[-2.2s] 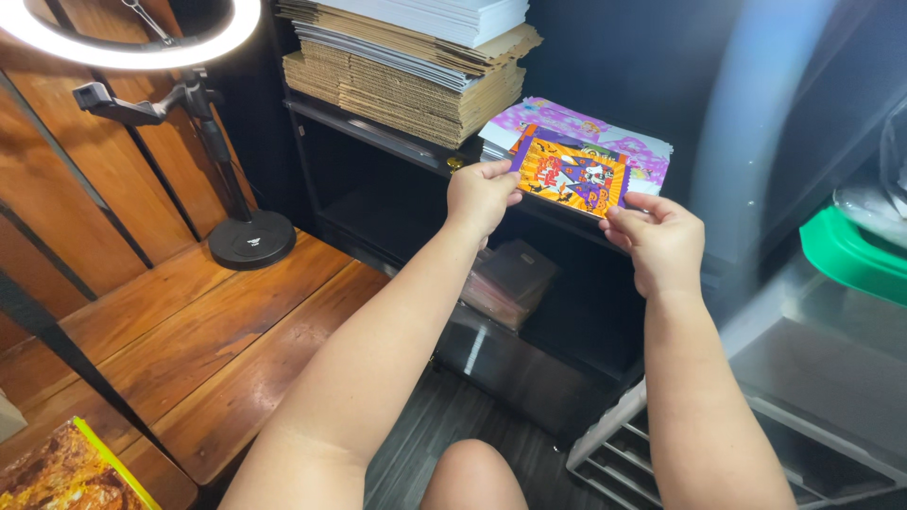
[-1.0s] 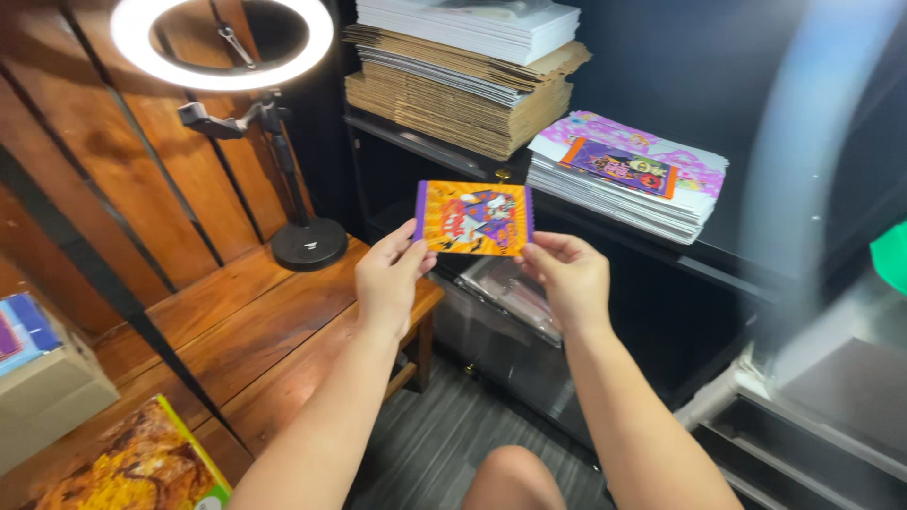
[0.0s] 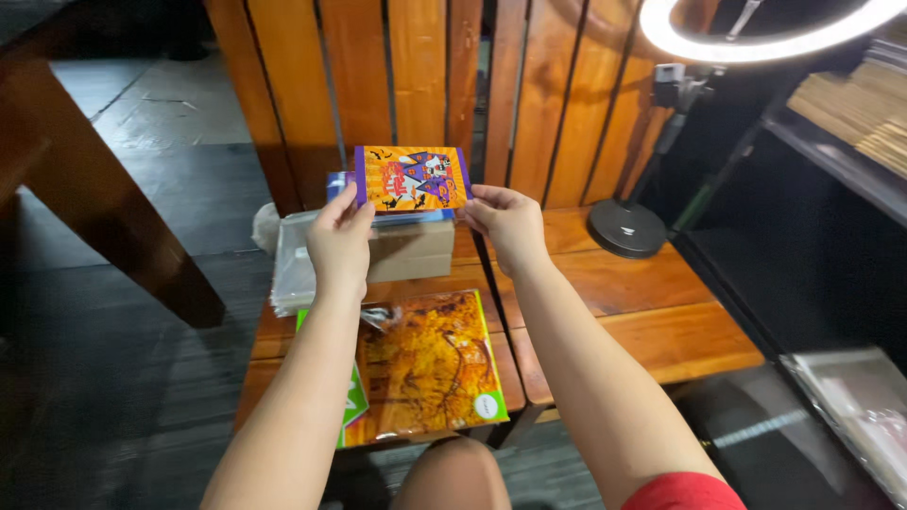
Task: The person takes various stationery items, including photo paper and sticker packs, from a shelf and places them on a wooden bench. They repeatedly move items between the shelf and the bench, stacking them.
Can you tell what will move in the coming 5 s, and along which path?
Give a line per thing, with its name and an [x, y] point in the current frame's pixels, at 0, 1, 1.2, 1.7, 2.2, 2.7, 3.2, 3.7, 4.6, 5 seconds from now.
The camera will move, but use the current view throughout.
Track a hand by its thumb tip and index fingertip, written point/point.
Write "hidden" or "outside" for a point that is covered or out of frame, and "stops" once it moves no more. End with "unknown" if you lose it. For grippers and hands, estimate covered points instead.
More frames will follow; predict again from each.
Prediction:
orange Halloween packet with purple ends: [411, 178] [393, 195] [393, 194] [398, 200] [398, 200] [398, 200] [398, 200] [398, 200] [398, 200] hidden
left hand: [373, 204]/[355, 185] [362, 214]/[348, 204] [359, 213]/[344, 203] [519, 325]/[519, 313] [732, 476]/[732, 430] outside outside outside/[815, 466] outside/[825, 498] outside/[866, 504]
right hand: [468, 202]/[475, 189] [438, 211]/[440, 200] [437, 213]/[442, 202] [520, 305]/[519, 302] [724, 439]/[709, 414] [780, 485]/[762, 498] [735, 470]/[714, 483] [764, 476]/[763, 419] [765, 476]/[734, 433] [803, 481]/[761, 475]

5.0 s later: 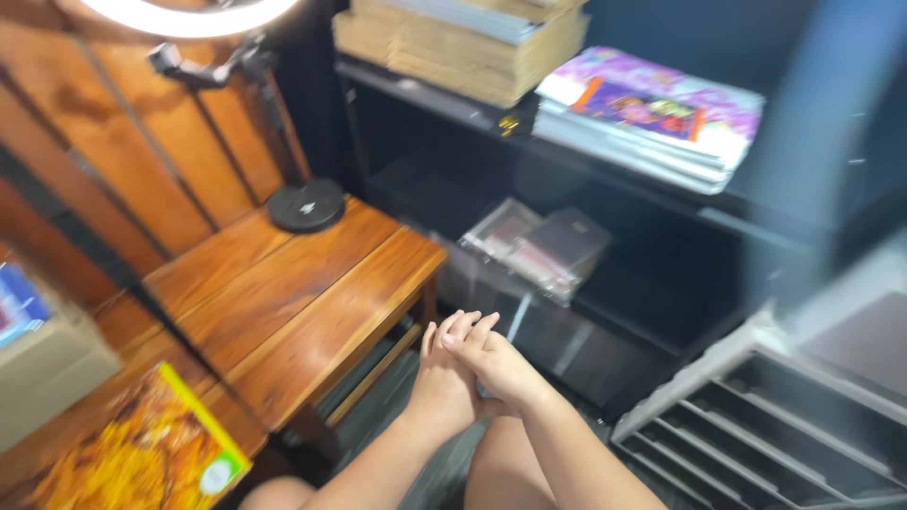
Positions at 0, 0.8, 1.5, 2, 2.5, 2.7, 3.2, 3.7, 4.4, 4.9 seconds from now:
purple Halloween packet with orange ends: [639, 108] [645, 104] [636, 107] [642, 110] [641, 108] [642, 117] [637, 119] [628, 122] [377, 183] [64, 277]
left hand: [513, 407]/[495, 318] [608, 179]/[624, 129] [576, 124]/[595, 119] [577, 119]/[582, 128] [574, 123]/[576, 117] [568, 119]/[573, 121] [569, 128]/[553, 117] [563, 129]/[549, 115] [326, 230]/[310, 208] [36, 342]/[10, 335]
right hand: [442, 337]/[429, 350] [651, 132]/[660, 127] [663, 150]/[666, 141] [662, 151]/[670, 150] [669, 147]/[673, 145] [670, 153]/[671, 149] [691, 153]/[701, 145] [682, 161]/[687, 153] [447, 205]/[453, 189] [172, 263]/[179, 250]

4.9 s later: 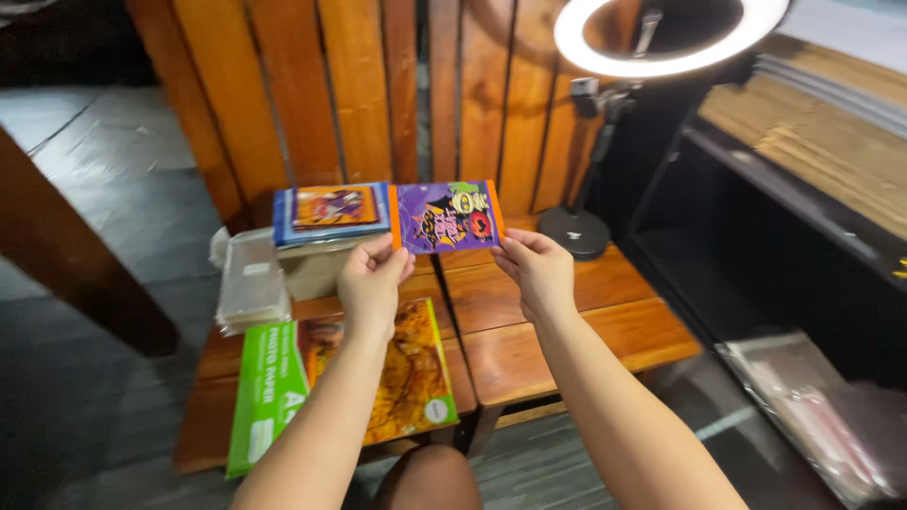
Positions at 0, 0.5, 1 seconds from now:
purple Halloween packet with orange ends: [445, 217] [344, 196] [341, 209]
left hand: [404, 250]/[391, 237] [309, 224]/[297, 217] [305, 227]/[297, 222]
right hand: [503, 239]/[507, 231] [391, 207]/[396, 201] [385, 221]/[388, 213]

